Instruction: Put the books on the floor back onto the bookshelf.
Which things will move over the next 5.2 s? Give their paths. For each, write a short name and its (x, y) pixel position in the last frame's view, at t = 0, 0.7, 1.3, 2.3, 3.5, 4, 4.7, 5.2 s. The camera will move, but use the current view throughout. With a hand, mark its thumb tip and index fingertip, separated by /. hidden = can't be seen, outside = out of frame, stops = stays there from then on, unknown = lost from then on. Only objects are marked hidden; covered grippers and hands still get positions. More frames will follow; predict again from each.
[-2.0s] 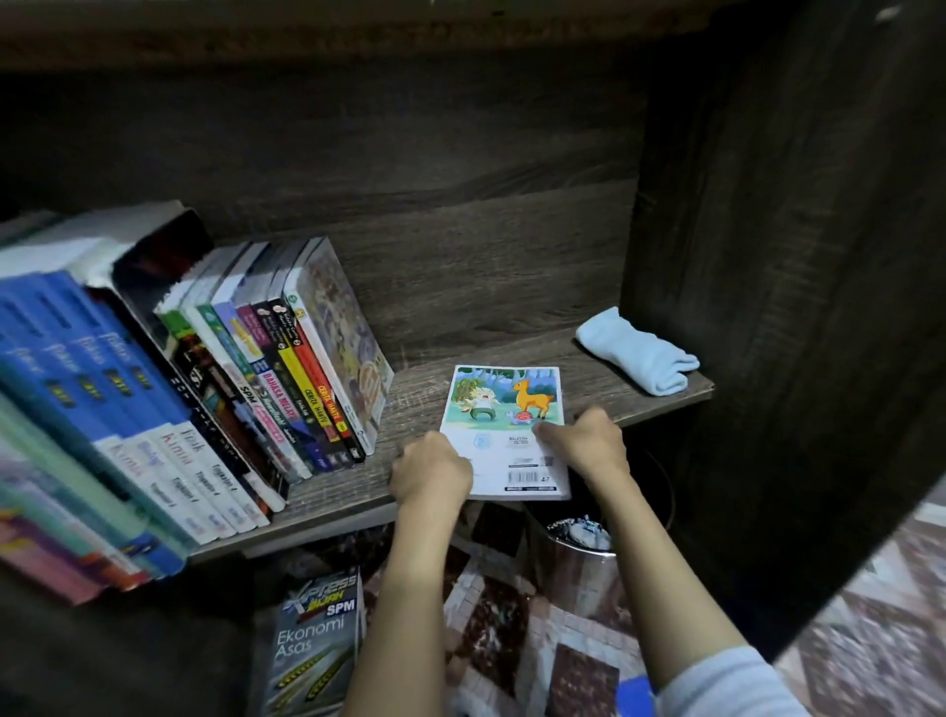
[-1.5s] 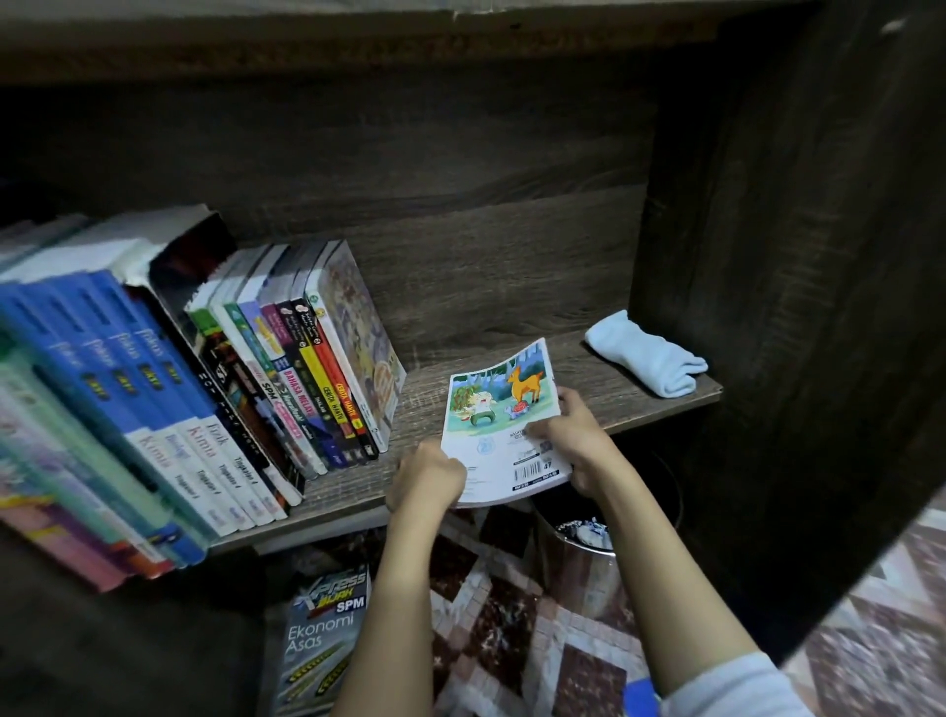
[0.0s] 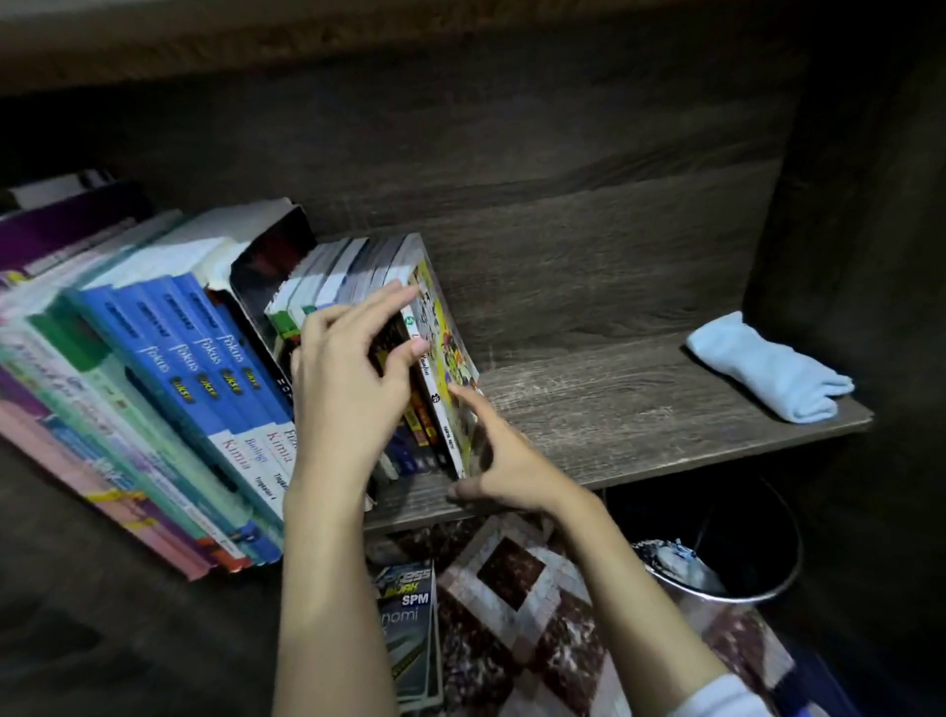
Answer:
yellow illustrated comic book: (440, 365) (443, 341) stops
gray Ekonomi Asas book: (406, 633) (406, 633) (406, 633) (406, 633) (396, 626) (414, 647) (468, 610) (580, 643)
thick purple novel: (438, 650) (438, 650) (438, 650) (438, 650) (401, 705) outside (467, 689) outside
left hand: (421, 332)/(415, 275) (411, 315)/(399, 278) (412, 319)/(399, 279) (397, 545)/(410, 555) (378, 668)/(368, 675) (388, 640)/(388, 682) (448, 612)/(455, 633) (546, 620)/(539, 633)
right hand: (441, 495)/(437, 382) (452, 461)/(459, 399) (454, 447)/(465, 389) (469, 563)/(487, 574) (413, 681)/(414, 676) (440, 657)/(436, 686) (497, 629)/(489, 650) (623, 707)/(608, 690)

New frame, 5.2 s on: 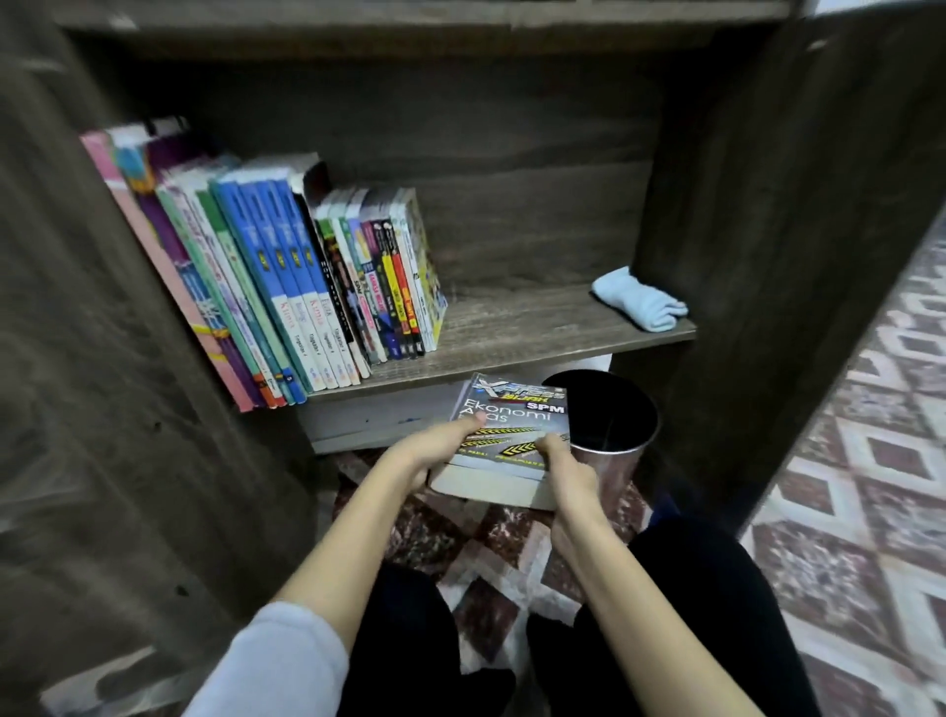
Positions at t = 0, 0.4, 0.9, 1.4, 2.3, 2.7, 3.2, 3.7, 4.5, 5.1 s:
gray Ekonomi Asas book: (507, 426) (527, 334) (519, 278) hidden hidden hidden (548, 315) stops
thick purple novel: (495, 486) (507, 405) (505, 342) (532, 295) (539, 314) (539, 316) (531, 293) (519, 266) (447, 282) (437, 266)
left hand: (487, 411)/(482, 438) (516, 307)/(493, 348) (509, 261)/(505, 297) (501, 301)/(504, 305) (534, 313)/(525, 321) (530, 311)/(515, 310) (512, 297)/(505, 280) (464, 256)/(448, 226) (464, 275)/(445, 218) (443, 262)/(421, 218)
right hand: (527, 435)/(523, 460) (542, 359)/(590, 301) (536, 340)/(537, 291) (537, 291)/(556, 306) (584, 298)/(626, 298) (579, 299)/(622, 322) (568, 286)/(591, 304) (520, 295)/(550, 283) (451, 365)/(455, 301) (441, 341)/(452, 287)

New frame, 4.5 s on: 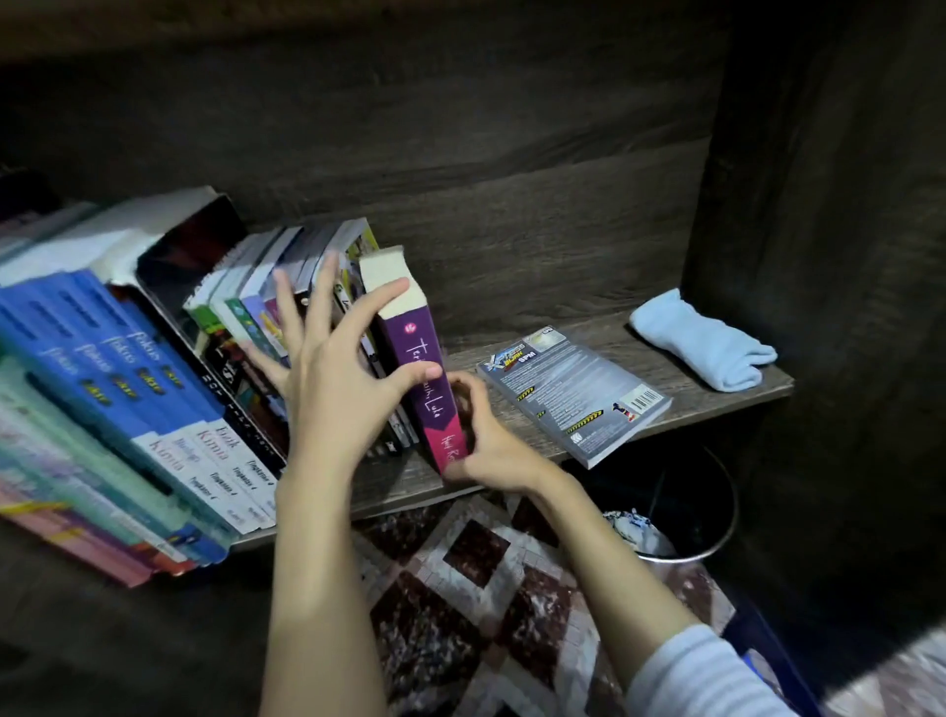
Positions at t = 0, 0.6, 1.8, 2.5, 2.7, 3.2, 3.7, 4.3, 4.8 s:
gray Ekonomi Asas book: (573, 393) (573, 393) (562, 388) (573, 398) (593, 420) (592, 374) (514, 294) (440, 335) (434, 323)
thick purple novel: (418, 362) (407, 331) (418, 326) stops
left hand: (438, 362)/(401, 278) (411, 334)/(370, 273) (461, 333)/(456, 303) (545, 436)/(531, 431) (546, 450)/(548, 445) (533, 414)/(552, 377) (441, 280)/(422, 232) (439, 317)/(413, 246) (422, 320)/(399, 254)
right hand: (438, 472)/(436, 377) (425, 429)/(436, 348) (574, 376)/(580, 343) (587, 410)/(643, 391) (598, 431)/(649, 423) (608, 386)/(626, 351) (526, 341)/(558, 287) (441, 403)/(446, 351) (442, 428)/(450, 366)

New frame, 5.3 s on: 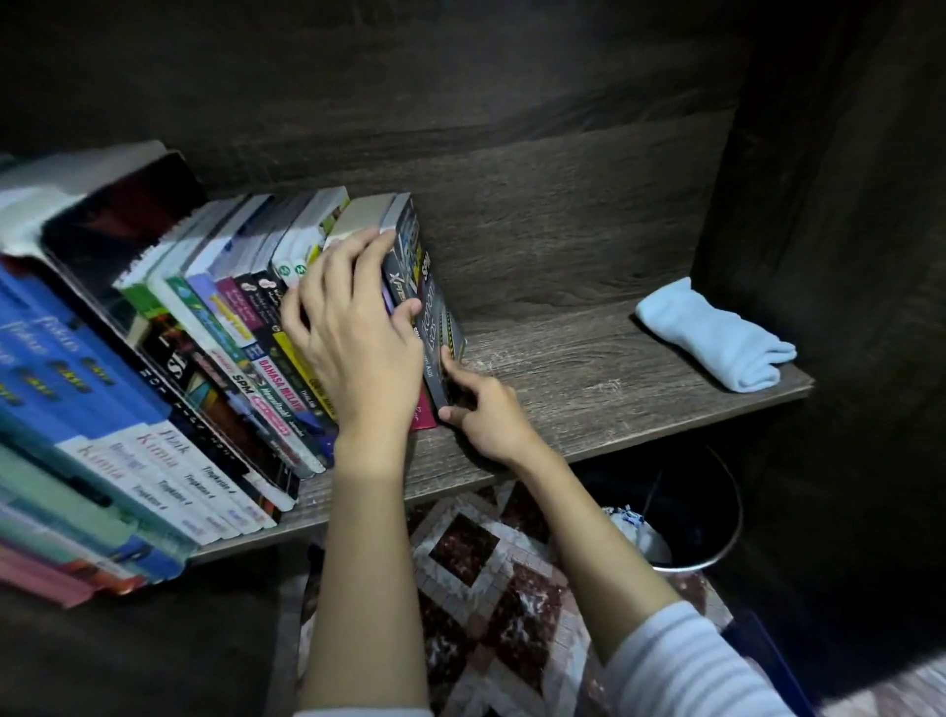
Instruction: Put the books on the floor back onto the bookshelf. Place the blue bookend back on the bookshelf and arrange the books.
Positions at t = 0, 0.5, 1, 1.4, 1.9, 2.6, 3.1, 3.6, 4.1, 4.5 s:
blue metal bookend: (761, 653) (761, 653) (761, 653) (761, 653) (761, 653) (761, 653) (729, 686) (742, 670) (860, 645) (835, 449)
left hand: (409, 301)/(383, 235) (408, 307)/(383, 234) (373, 287)/(352, 213) (385, 308)/(379, 245) (550, 402)/(559, 350) (671, 657)/(668, 650) (677, 714)/(664, 685) (677, 713)/(676, 673) (722, 647)/(738, 633) (668, 489)/(676, 463)
right hand: (441, 413)/(446, 349) (441, 413)/(447, 341) (462, 409)/(454, 337) (490, 408)/(485, 351) (606, 418)/(601, 363) (780, 618)/(816, 587) (771, 685)/(761, 653) (788, 670)/(769, 645) (943, 624)/(905, 584) outside

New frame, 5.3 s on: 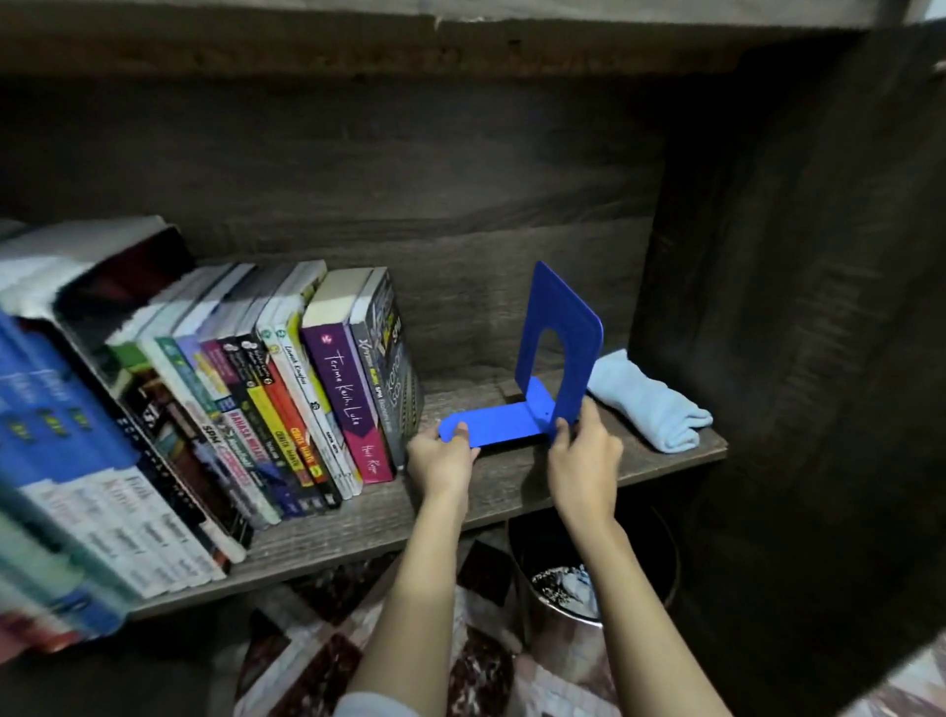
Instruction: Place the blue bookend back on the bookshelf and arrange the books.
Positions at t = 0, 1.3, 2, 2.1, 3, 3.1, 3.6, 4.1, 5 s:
gray Ekonomi Asas book: (389, 362) (389, 362) (380, 344) (384, 347) (443, 358) (446, 364) (460, 370) (469, 366) (472, 366)
thick purple novel: (347, 381) (347, 381) (345, 356) (350, 352) (415, 356) (419, 360) (431, 365) (436, 361) (438, 360)
blue metal bookend: (547, 377) (501, 384) (488, 388) (473, 388) (466, 375) (467, 376) (474, 378) (481, 381) (411, 438)
left hand: (461, 426)/(456, 423) (418, 402)/(322, 374) (397, 373)/(325, 386) (400, 372)/(327, 383) (473, 370)/(418, 360) (471, 394)/(436, 370) (462, 432)/(409, 356) (466, 416)/(415, 355) (347, 393)/(235, 364)
right hand: (567, 421)/(564, 398) (518, 429)/(517, 395) (503, 427)/(501, 393) (489, 429)/(487, 395) (468, 440)/(463, 409) (467, 439)/(466, 408) (472, 440)/(462, 402) (440, 448)/(461, 402) (430, 433)/(465, 409)

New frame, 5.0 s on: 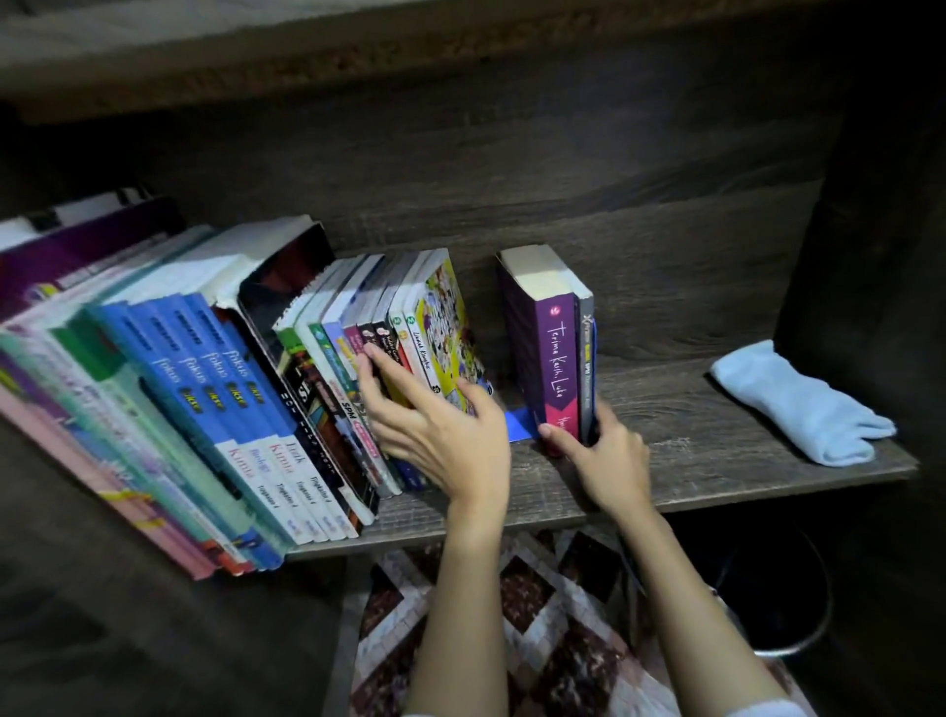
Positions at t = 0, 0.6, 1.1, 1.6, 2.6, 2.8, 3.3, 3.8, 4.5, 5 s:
yellow illustrated comic book: (443, 333) (446, 336) (487, 339) (456, 326) (443, 340) (451, 358) (459, 367) (459, 366) (472, 365) (474, 366)
gray Ekonomi Asas book: (585, 355) (587, 357) (587, 358) (573, 354) (525, 363) stops
thick purple novel: (550, 347) (550, 350) (550, 350) (541, 349) (496, 363) stops
blue metal bookend: (519, 424) (512, 427) (515, 427) (513, 426) (541, 389) stops
bunch of thin comic books: (389, 340) (401, 351) (454, 349) (408, 337) (410, 355) (415, 361) (426, 366) (427, 370) (439, 372) (442, 371)
left hand: (463, 379)/(368, 349) (454, 359)/(359, 343) (484, 363)/(418, 342) (461, 329)/(373, 347) (461, 345)/(382, 349) (432, 371)/(389, 356) (453, 374)/(425, 352) (499, 421)/(473, 401) (502, 424)/(469, 391) (501, 417)/(478, 396)
right hand: (541, 422)/(577, 399) (542, 422)/(579, 395) (540, 419)/(582, 392) (533, 419)/(580, 387) (490, 426)/(542, 386) (492, 428)/(543, 387) (482, 446)/(529, 392) (473, 448)/(532, 394) (475, 448)/(526, 393) (484, 444)/(531, 394)

